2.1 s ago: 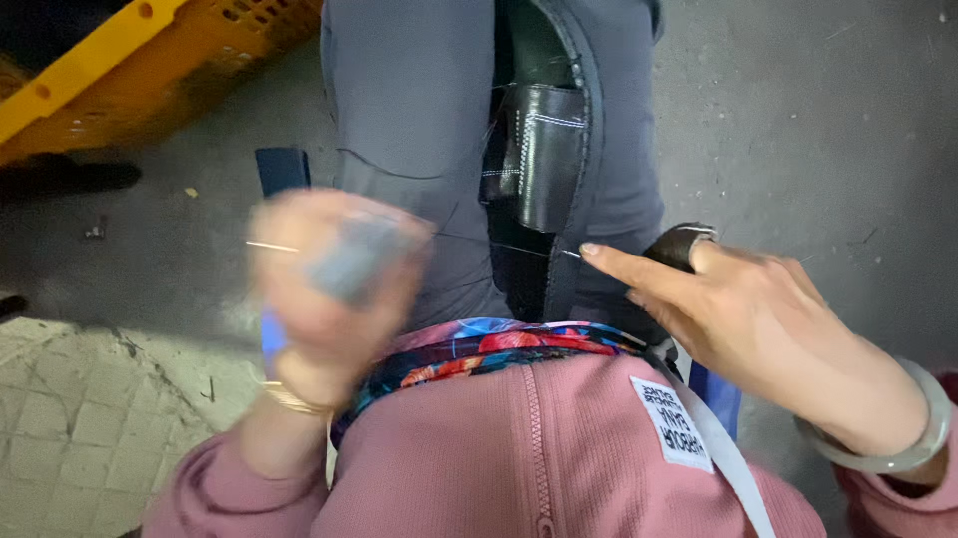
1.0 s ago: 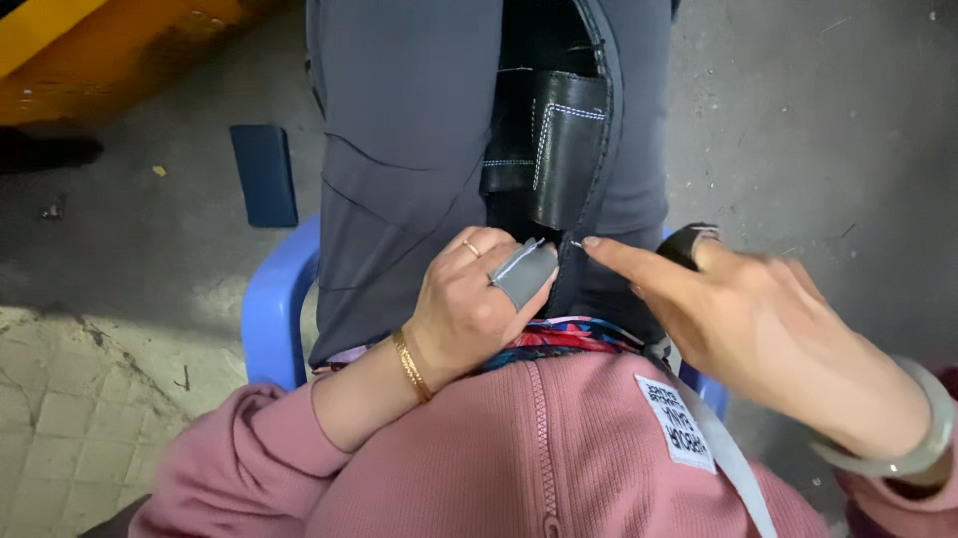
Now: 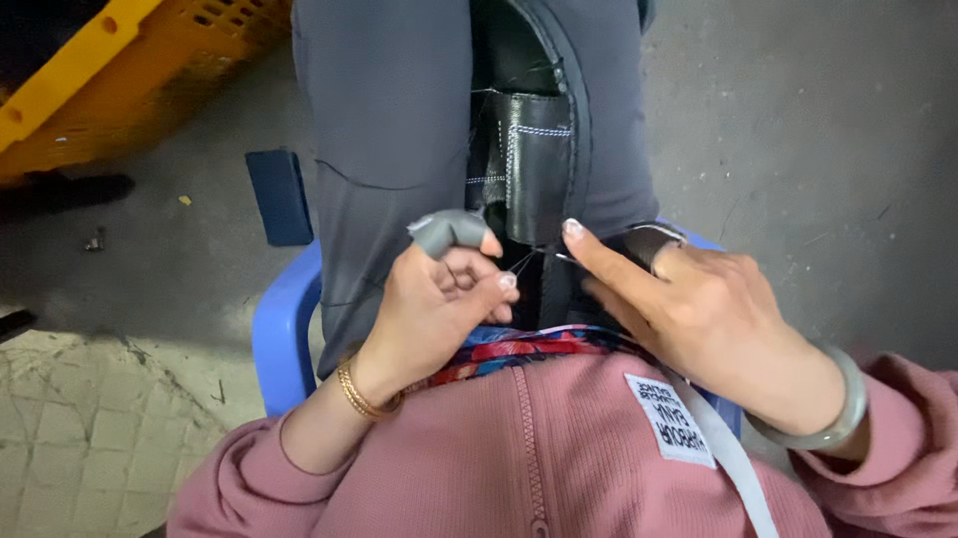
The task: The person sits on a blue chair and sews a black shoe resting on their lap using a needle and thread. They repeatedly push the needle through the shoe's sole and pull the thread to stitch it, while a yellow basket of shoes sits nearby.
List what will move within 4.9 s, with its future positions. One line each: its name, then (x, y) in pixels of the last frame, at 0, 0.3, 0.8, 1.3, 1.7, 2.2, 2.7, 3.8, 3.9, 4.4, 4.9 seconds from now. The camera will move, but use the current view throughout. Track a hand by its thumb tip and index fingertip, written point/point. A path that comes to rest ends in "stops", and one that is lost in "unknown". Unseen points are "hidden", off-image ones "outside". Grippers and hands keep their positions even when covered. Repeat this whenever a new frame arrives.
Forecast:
black leather sandal: (534, 167) (536, 168) (535, 168) (529, 154) (523, 167) (472, 211) (458, 199) (458, 199) (458, 199) (458, 199) (475, 184)
wooden-handled needle awl: (596, 272) (664, 297) (641, 278) (707, 253) (685, 324) (621, 332) (602, 234) (584, 287) (568, 293) (537, 291) (534, 276)
black thread: (522, 263) (581, 266) (595, 266) (608, 237) (602, 236) (591, 234) (334, 294) (371, 273) (380, 271) (347, 171) (347, 171)
left hand: (513, 280)/(492, 258) (543, 270)/(535, 233) (567, 304)/(519, 234) (592, 291)/(552, 187) (588, 289)/(556, 199) (467, 318)/(449, 205) outside outside (44, 271)/(9, 256) (362, 311)/(341, 255) (468, 324)/(416, 327)
right hand: (598, 288)/(577, 236) (736, 332)/(625, 271) (641, 292)/(645, 205) (720, 239)/(695, 212) (679, 242)/(657, 285) (567, 264)/(569, 309) (579, 265)/(567, 212) (597, 311)/(550, 269) (584, 314)/(534, 273) (553, 305)/(502, 271) (549, 282)/(489, 237)

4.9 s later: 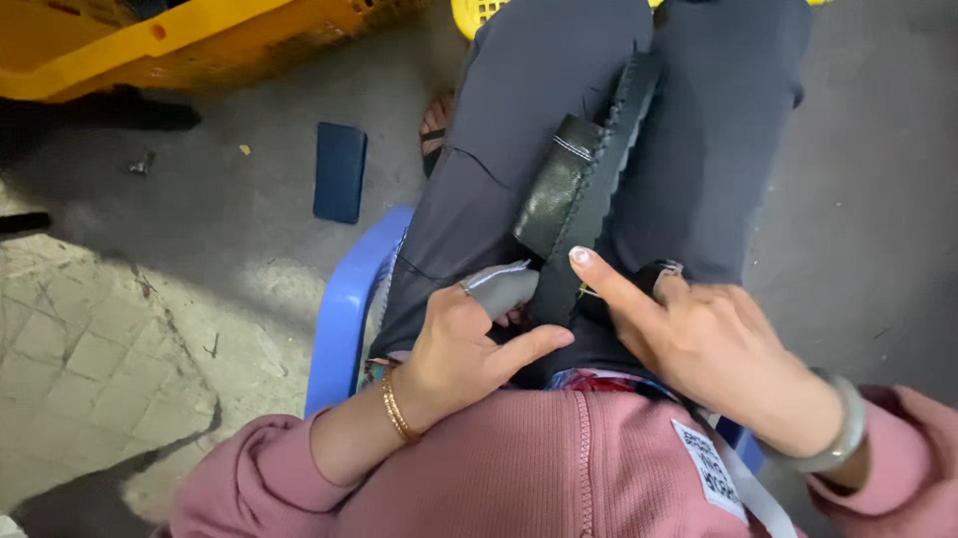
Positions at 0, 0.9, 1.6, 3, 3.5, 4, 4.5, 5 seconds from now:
wooden-handled needle awl: (617, 305) (617, 304) (596, 296) (724, 310) (850, 295) (667, 322) (705, 333) (764, 298)
black thread: (476, 167) (476, 167) (476, 167) (617, 280) (615, 276) (612, 272) (672, 304) (655, 284)
left hand: (567, 332)/(511, 324) (561, 331)/(539, 286) (553, 323)/(525, 304) (557, 321)/(539, 250) (584, 318)/(550, 238) (579, 318)/(537, 276) (570, 307)/(545, 283) (583, 317)/(512, 305)
right hand: (625, 314)/(587, 260) (614, 314)/(595, 274) (587, 303)/(555, 273) (705, 321)/(681, 247) (768, 296)/(754, 254) (626, 318)/(616, 314) (687, 303)/(653, 325) (731, 295)/(742, 253)

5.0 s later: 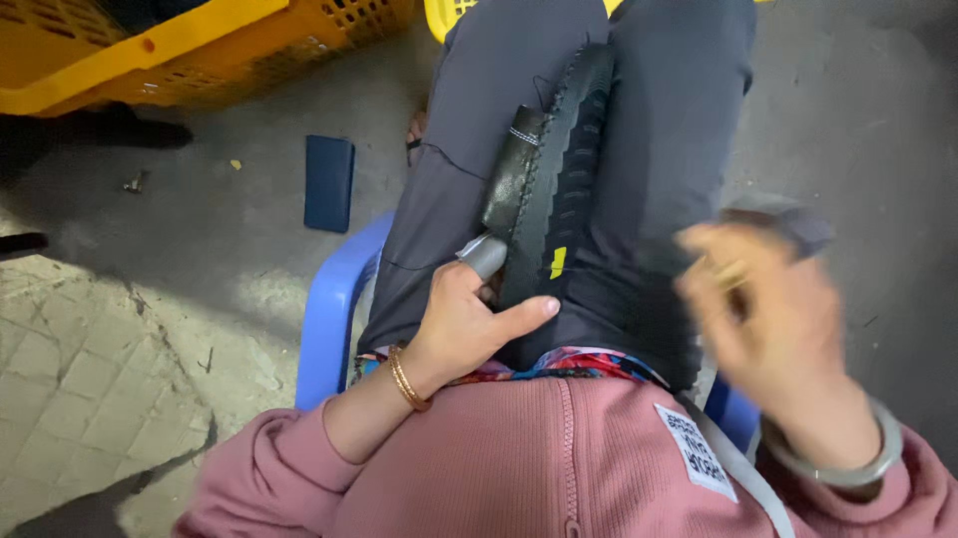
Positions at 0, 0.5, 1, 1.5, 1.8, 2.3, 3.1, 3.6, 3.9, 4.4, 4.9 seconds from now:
wooden-handled needle awl: (728, 278) (608, 296) (613, 287) (579, 275) (573, 272) (588, 283) (583, 282) (581, 283) (580, 283) (580, 283) (623, 288)
black thread: (629, 272) (450, 164) (450, 164) (450, 164) (450, 164) (456, 174) (492, 263) (478, 280) (483, 268) (500, 265) (522, 281)
left hand: (557, 303)/(489, 295) (549, 311)/(510, 295) (562, 313)/(493, 319) (547, 307)/(491, 325) (546, 309)/(495, 323) (486, 352)/(497, 352) (482, 280)/(492, 274) (470, 290)/(463, 259) (472, 298)/(461, 289) (490, 270)/(495, 252) (518, 290)/(517, 263)
right hand: (697, 277)/(704, 235) (602, 309)/(570, 269) (602, 295)/(572, 251) (580, 284)/(558, 245) (574, 281)/(555, 242) (571, 296)/(581, 235) (562, 299)/(566, 234) (563, 290)/(565, 237) (561, 296)/(563, 239) (559, 296)/(563, 239) (603, 301)/(580, 243)

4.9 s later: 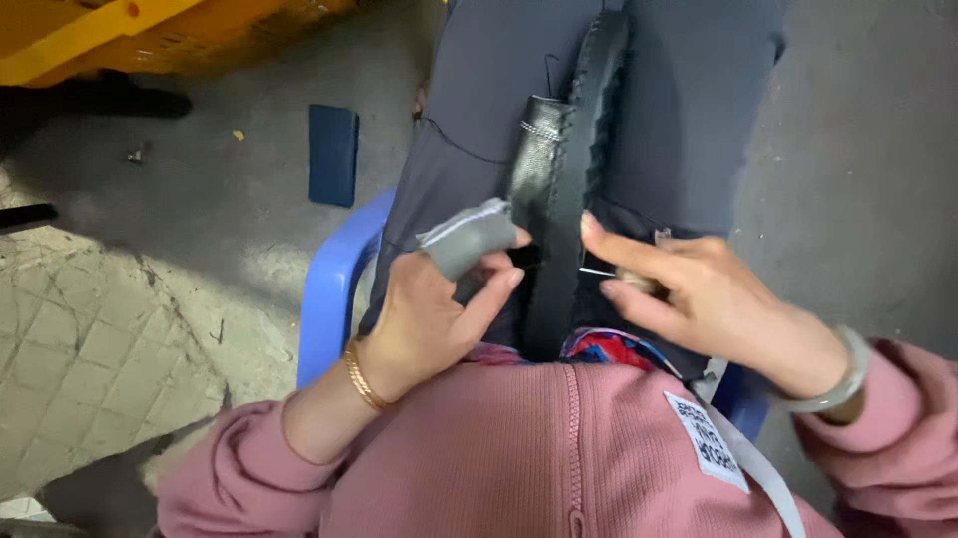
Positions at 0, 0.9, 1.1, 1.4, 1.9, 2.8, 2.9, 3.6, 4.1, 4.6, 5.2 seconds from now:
black leather sandal: (563, 182) (592, 170) (603, 168) (616, 173) (626, 161) (659, 169) (656, 163) (626, 162) (660, 197) (717, 227) (763, 164)
wooden-handled needle awl: (632, 278) (736, 298) (686, 359) (704, 330) (792, 336) (766, 296) (772, 292) (723, 318) outside outside outside
black thread: (527, 266) (731, 184) (723, 203) (724, 226) (726, 257) (743, 227) (747, 226) (702, 258) (843, 222) hidden hidden
left hand: (520, 279)/(519, 251) (582, 314)/(532, 248) (593, 315)/(559, 229) (616, 325)/(554, 279) (646, 317)/(606, 234) (659, 300)/(585, 286) (654, 302)/(579, 288) (620, 285)/(569, 276) (628, 165)/(619, 93) (819, 218)/(808, 216) (41, 180)/(9, 163)
right hand: (610, 290)/(588, 229) (722, 310)/(709, 240) (681, 352)/(658, 275) (706, 309)/(670, 286) (770, 319)/(753, 294) (739, 274)/(743, 290) (749, 276)/(750, 291) (729, 276)/(709, 298) outside (864, 92)/outside (909, 142)/outside

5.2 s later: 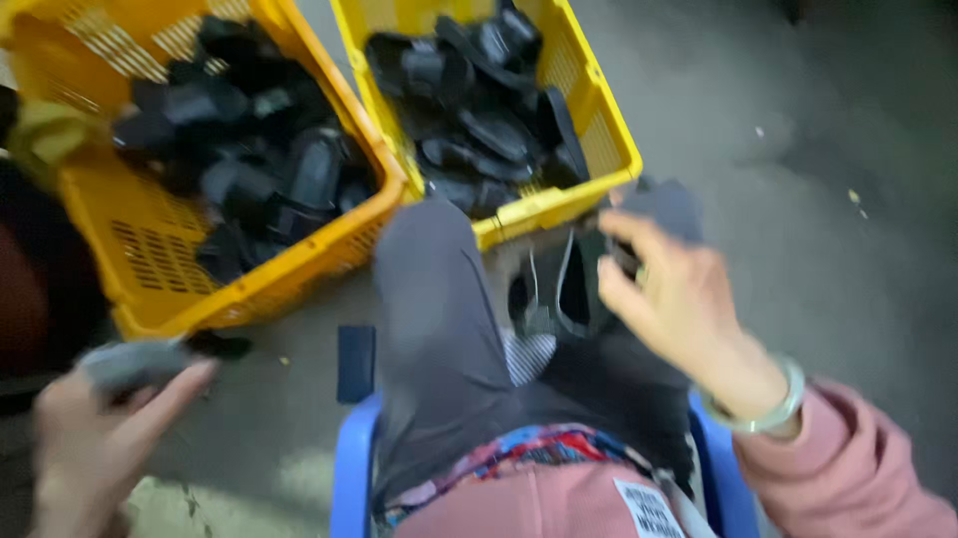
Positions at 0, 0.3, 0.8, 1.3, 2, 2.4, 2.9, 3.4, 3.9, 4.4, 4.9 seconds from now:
black leather sandal: (557, 291) (544, 338) (540, 280) (529, 306) (526, 303) (545, 294) (538, 297) (538, 295) (543, 294) (548, 297) (534, 297)
wooden-handled needle awl: (636, 269) (599, 309) (576, 270) (575, 270) (609, 310) (629, 333) (603, 345) (601, 340) (606, 338) (583, 325) (593, 339)
black thread: hidden hidden hidden (506, 341) hidden hidden (526, 314) stops
left hand: (208, 371)/(193, 367) (95, 412)/(59, 428) (555, 323)/(540, 312) (482, 354)/(476, 363) (557, 361)/(514, 240) (568, 356)/(535, 245) (564, 362)/(531, 242) (565, 363)/(533, 243) (569, 360)/(538, 242) (570, 359)/(538, 244) (532, 357)/(522, 363)
right hand: (608, 269)/(601, 223) (568, 313)/(557, 279) (539, 285)/(532, 252) (536, 285)/(534, 247) (628, 448)/(615, 459) (626, 353)/(601, 305) (618, 363)/(585, 326) (611, 355)/(581, 319) (631, 353)/(575, 311) (591, 334)/(564, 296) (580, 350)/(566, 298)

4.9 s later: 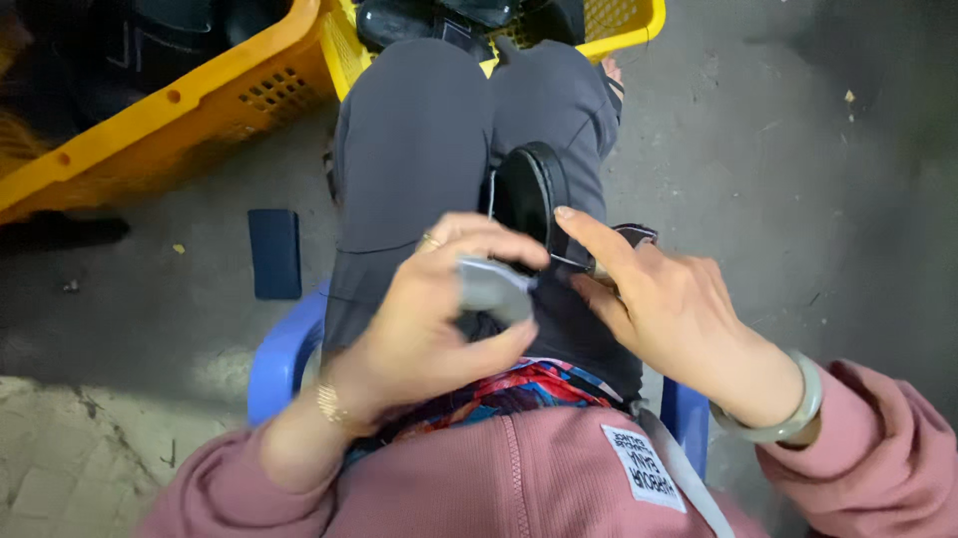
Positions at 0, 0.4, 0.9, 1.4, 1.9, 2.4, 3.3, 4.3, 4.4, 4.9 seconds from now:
black leather sandal: (528, 209) (527, 211) (538, 213) (536, 223) (507, 223) (507, 223) (507, 223) (507, 223) (507, 223) (529, 206)
wooden-handled needle awl: (602, 272) (603, 262) (631, 262) (773, 316) (637, 276) (606, 337) (652, 283) (611, 274) (613, 275) (626, 260)
black thread: (519, 249) (518, 258) (530, 256) (619, 278) (508, 243) (502, 244) (480, 223) (419, 241) (506, 256) hidden
left hand: (539, 318)/(523, 327) (505, 275)/(511, 194) (512, 289)/(532, 200) (534, 258)/(560, 208) (428, 220)/(422, 197) (549, 388)/(557, 366) (240, 0)/(289, 15) (347, 217)/(325, 168) (489, 278)/(449, 145) (550, 275)/(530, 123)
right hand: (581, 284)/(572, 213) (574, 277)/(572, 193) (610, 275)/(556, 191) (747, 332)/(695, 273) (585, 298)/(602, 263) (623, 334)/(572, 278) (691, 243)/(675, 286) (621, 292)/(566, 244) (621, 293)/(570, 245) (649, 286)/(582, 236)

